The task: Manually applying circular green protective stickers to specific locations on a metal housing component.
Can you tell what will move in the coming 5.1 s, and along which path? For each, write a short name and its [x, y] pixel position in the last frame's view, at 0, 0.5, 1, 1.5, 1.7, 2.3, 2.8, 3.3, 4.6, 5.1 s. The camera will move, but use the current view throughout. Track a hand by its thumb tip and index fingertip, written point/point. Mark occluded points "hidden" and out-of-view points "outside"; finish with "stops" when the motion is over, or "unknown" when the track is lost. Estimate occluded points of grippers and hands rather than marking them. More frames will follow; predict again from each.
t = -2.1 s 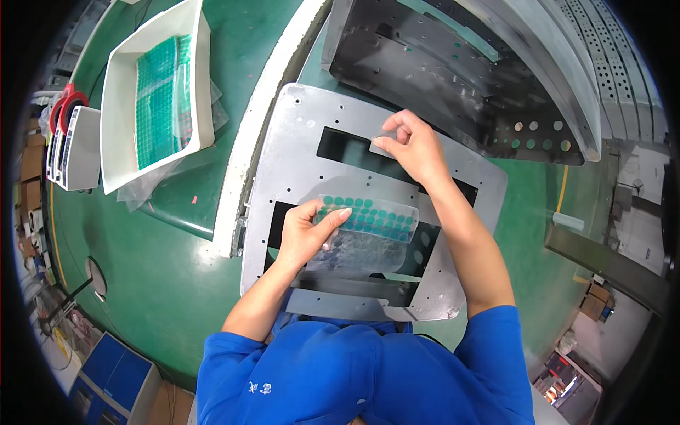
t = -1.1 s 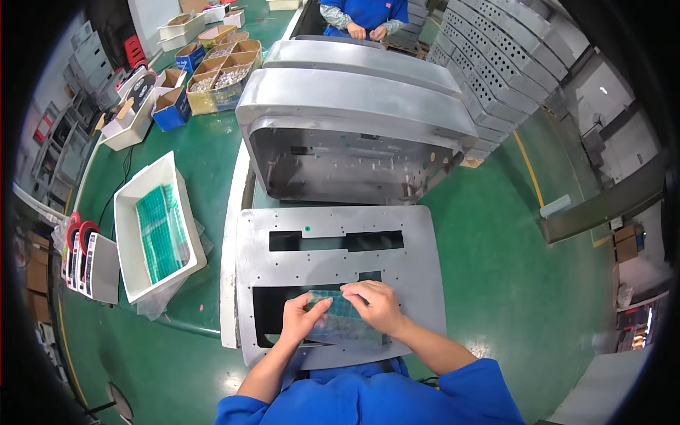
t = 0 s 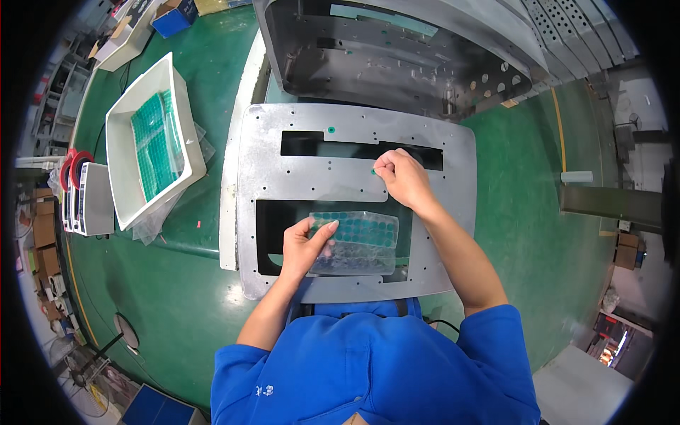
clear sheet of green dot stickers: [354, 238] [354, 238] [345, 242] [351, 248] [344, 246] [346, 240] [356, 234] [357, 235] [382, 249] [374, 246]
left hand: [335, 225]/[332, 232] [336, 225]/[334, 231] [328, 235]/[329, 232] [335, 235]/[338, 230] [336, 233]/[337, 230] [341, 225]/[341, 224] [336, 223]/[336, 225] [336, 222]/[336, 225] [363, 232]/[362, 232] [346, 228]/[344, 231]
right hand: [380, 171]/[381, 169] [377, 172]/[382, 166] [352, 228]/[349, 220] [355, 227]/[352, 223] [355, 229]/[357, 224] [359, 223]/[359, 219] [370, 190]/[371, 189] [369, 190]/[370, 190] [414, 232]/[414, 231] [430, 238]/[431, 236]

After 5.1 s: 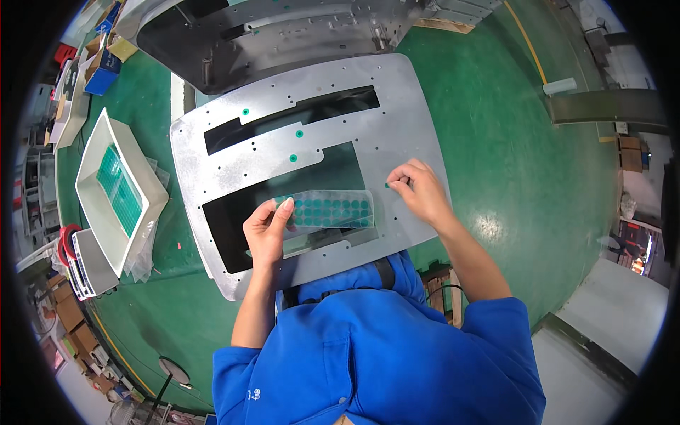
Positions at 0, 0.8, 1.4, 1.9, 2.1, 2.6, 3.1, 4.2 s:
clear sheet of green dot stickers: [327, 211] [327, 211] [312, 306] [290, 354] [290, 345] [298, 327] [303, 323] [273, 325]
round green sticker: hidden hidden hidden hidden hidden [336, 234] [337, 233] [318, 260]
left hand: [289, 202]/[291, 205] [289, 202]/[291, 206] [277, 303]/[277, 302] [269, 342]/[273, 338] [275, 330]/[279, 325] [266, 316]/[270, 313] [269, 311]/[274, 309] [256, 315]/[257, 309]
right hand: [395, 184]/[396, 181] [393, 184]/[394, 182] [329, 294]/[317, 272] [280, 343]/[278, 337] [288, 333]/[288, 333] [340, 238]/[342, 236] [341, 239]/[342, 237] [255, 314]/[253, 309]

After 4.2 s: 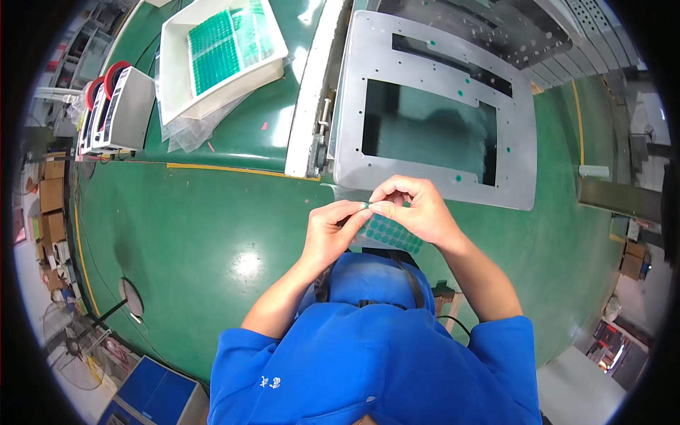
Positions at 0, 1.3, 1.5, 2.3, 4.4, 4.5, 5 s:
clear sheet of green dot stickers: [387, 229] [385, 201] [386, 201] [374, 211] hidden hidden [401, 277]
round green sticker: [368, 205] [363, 116] [363, 116] [362, 115] hidden hidden hidden
left hand: [367, 214]/[369, 208] [358, 182]/[359, 180] [358, 182]/[359, 182] [343, 195]/[345, 194] [460, 196]/[469, 184] [458, 206]/[467, 194] [420, 268]/[421, 261]
right hand: [377, 207]/[375, 201] [367, 117]/[367, 117] [366, 118]/[368, 117] [391, 114]/[385, 115] [379, 378]/[376, 376] [374, 385]/[370, 383] [344, 416]/[343, 418]

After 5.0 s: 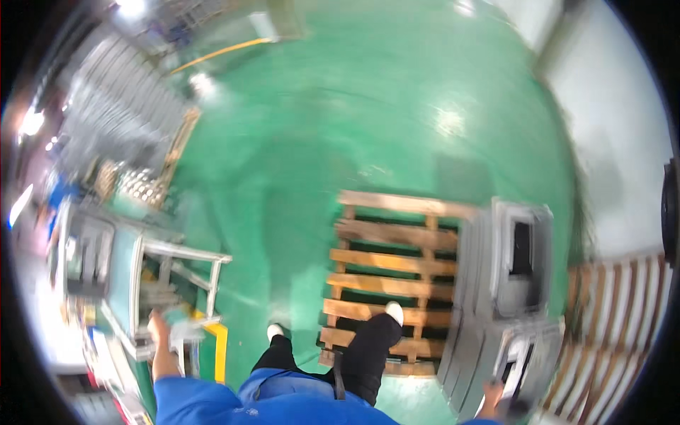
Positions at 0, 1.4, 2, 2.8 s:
clear sheet of green dot stickers: [187, 327] [117, 374] [96, 294] [106, 305]
gray metal housing with cutouts: [88, 255] [114, 292] [105, 294] [105, 294]
left hand: [159, 321]/[157, 319] [123, 396]/[122, 396] [96, 305]/[98, 306] [107, 309]/[109, 310]
right hand: [486, 384]/[494, 381] [124, 313]/[118, 305] [89, 289]/[87, 284] [103, 302]/[105, 301]

